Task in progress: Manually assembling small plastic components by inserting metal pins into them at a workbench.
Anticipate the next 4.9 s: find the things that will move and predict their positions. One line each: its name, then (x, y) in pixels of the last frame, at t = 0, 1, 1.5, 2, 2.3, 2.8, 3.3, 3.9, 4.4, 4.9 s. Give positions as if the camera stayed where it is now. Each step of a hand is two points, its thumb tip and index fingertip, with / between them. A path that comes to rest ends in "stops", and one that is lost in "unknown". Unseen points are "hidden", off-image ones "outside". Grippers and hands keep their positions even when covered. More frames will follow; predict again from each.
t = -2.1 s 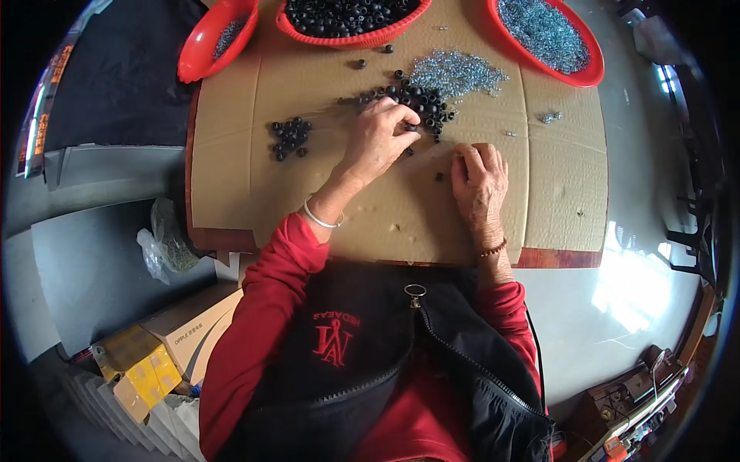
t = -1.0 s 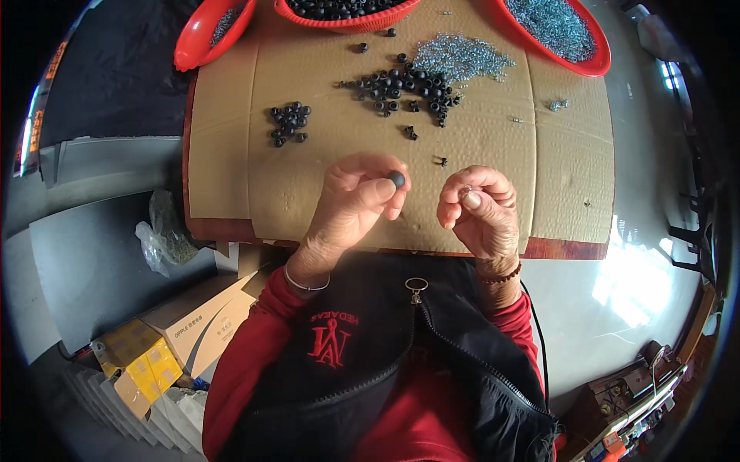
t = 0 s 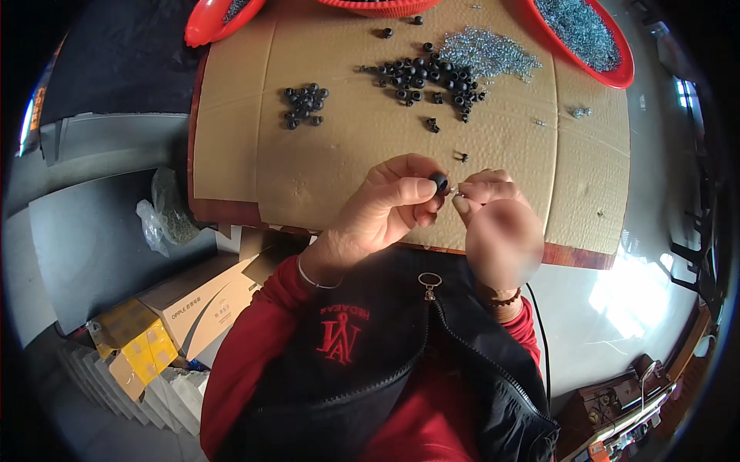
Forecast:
round black plastic bead: (438, 184) (415, 195) (422, 182) (442, 190) (446, 193) (447, 197) (444, 202) (433, 219) (427, 246) hidden
small black plastic plunger: (461, 156) (461, 156) (458, 173) (467, 195) (464, 206) (459, 209) (452, 210) (433, 230) hidden hidden
left hand: (424, 183)/(434, 172) (403, 191)/(415, 191) (409, 183)/(420, 173) (426, 190)/(438, 181) (432, 192)/(444, 186) (434, 195)/(445, 193) (432, 205)/(440, 194) (425, 217)/(437, 206) (421, 255)/(426, 248) (308, 121)/(299, 111)
right hand: (455, 204)/(464, 197) (483, 166)/(480, 151) (468, 176)/(467, 168) (471, 202)/(472, 190) (468, 208)/(479, 200) (459, 213)/(472, 206) (451, 218)/(466, 211) (433, 250)/(435, 199) (422, 266)/(424, 237) (464, 182)/(463, 170)

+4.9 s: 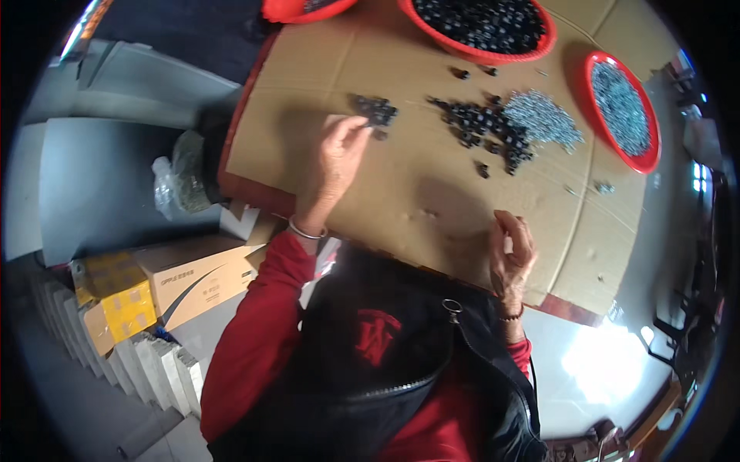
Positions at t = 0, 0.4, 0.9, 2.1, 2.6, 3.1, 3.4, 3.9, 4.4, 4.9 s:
round black plastic bead: hidden hidden hidden (471, 165) (462, 173) (453, 176) hidden hidden hidden hidden
left hand: (367, 131)/(363, 119) (423, 146)/(427, 133) (484, 165)/(490, 157) (469, 172)/(471, 157) (458, 179)/(461, 166) (444, 164)/(457, 162) (464, 182)/(476, 185) (464, 194)/(466, 200) (468, 189)/(472, 193) (457, 182)/(460, 185)
right hand: (496, 226)/(499, 215) (525, 198)/(524, 187) (509, 178)/(511, 164) (528, 148)/(530, 149) (532, 152)/(535, 154) (499, 175)/(514, 164) (483, 197)/(495, 175) (471, 271)/(485, 248) (491, 343)/(484, 343) (472, 310)/(474, 308)

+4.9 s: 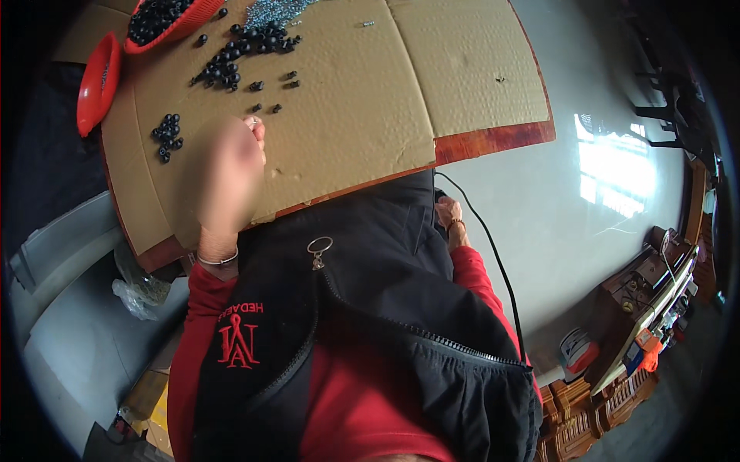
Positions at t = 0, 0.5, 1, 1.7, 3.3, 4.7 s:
small metal spring: hidden (228, 128) (216, 135) (216, 134) hidden (292, 81)
left hand: (245, 123)/(253, 122) (219, 130)/(230, 133) (210, 136)/(221, 137) (207, 135)/(220, 131) (250, 135)/(256, 127) (249, 114)/(260, 102)
right hand: (435, 205)/(437, 201) (425, 207)/(423, 197) (426, 210)/(424, 206) (448, 219)/(448, 217) (82, 79)/(76, 71) (305, 81)/(298, 74)

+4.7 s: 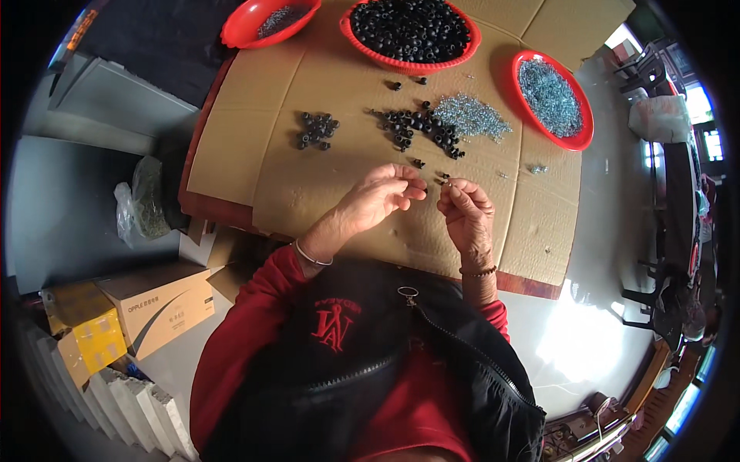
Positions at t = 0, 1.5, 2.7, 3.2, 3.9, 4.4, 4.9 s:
small black plastic plunger: hidden hidden hidden hidden (433, 200) (451, 193) (451, 193)
left hand: (404, 180)/(415, 177) (403, 179)/(415, 170) (409, 190)/(414, 177) (414, 200)/(416, 188) (413, 197)/(413, 186) (409, 197)/(410, 189) (413, 189)/(415, 179)
right hand: (456, 191)/(454, 183) (451, 200)/(450, 195) (470, 198)/(474, 188) (428, 205)/(430, 200) (441, 205)/(438, 200) (472, 195)/(477, 187) (468, 197)/(470, 190)

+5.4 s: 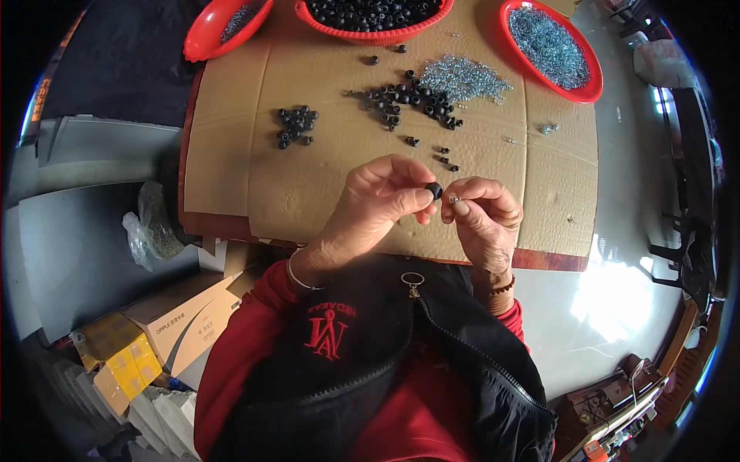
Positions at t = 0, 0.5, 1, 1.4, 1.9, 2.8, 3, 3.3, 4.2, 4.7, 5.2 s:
round black plastic bead: (434, 191) (436, 197) (437, 207) (431, 207) (416, 216) (408, 186) (419, 190) (426, 194) stops
small black plastic plunger: (420, 170) (420, 170) (420, 170) (420, 170) (420, 170) (442, 188) (446, 195) (446, 200) (432, 201) stops
left hand: (422, 194)/(425, 178) (423, 199)/(430, 184) (424, 205)/(433, 195) (420, 204)/(428, 196) (403, 214)/(413, 209) (392, 185)/(404, 173) (400, 187)/(414, 178) (408, 191)/(422, 184) (414, 194)/(426, 187) stops
right hand: (460, 204)/(462, 193) (447, 213)/(455, 209) (441, 217)/(453, 211) (432, 217)/(446, 208) (420, 221)/(427, 211) (451, 196)/(451, 184) (454, 203)/(455, 188) (448, 211)/(453, 199) (441, 204)/(445, 197) stops

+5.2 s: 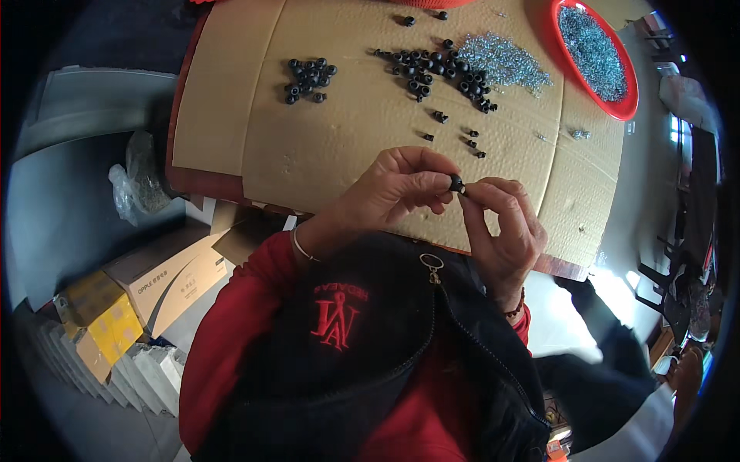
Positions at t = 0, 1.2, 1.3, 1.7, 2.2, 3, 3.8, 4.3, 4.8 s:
round black plastic bead: (456, 182) (442, 208) (441, 208) (341, 105) (321, 100) stops
round black plastic bead: hidden hidden hidden hidden hidden (422, 91) (430, 142) (433, 152) (445, 168)
small metal spring: (541, 135) (541, 135) (541, 135) (541, 135) (541, 135) (541, 135) (541, 135) (525, 152) (500, 177)
left hand: (440, 180)/(452, 173) (438, 204)/(448, 175) (438, 203)/(447, 178) (341, 114)/(334, 104) (342, 102)/(332, 86) (427, 97)/(427, 84) (418, 143)/(427, 131) (422, 152)/(432, 140) (431, 168)/(449, 153)
right hand: (470, 197)/(478, 190) (444, 225)/(443, 202) (443, 222)/(443, 204) (475, 184)/(481, 166) (508, 176)/(508, 168) (490, 167)/(492, 158) (479, 164)/(483, 155) (537, 142)/(540, 135) (498, 180)/(497, 166)

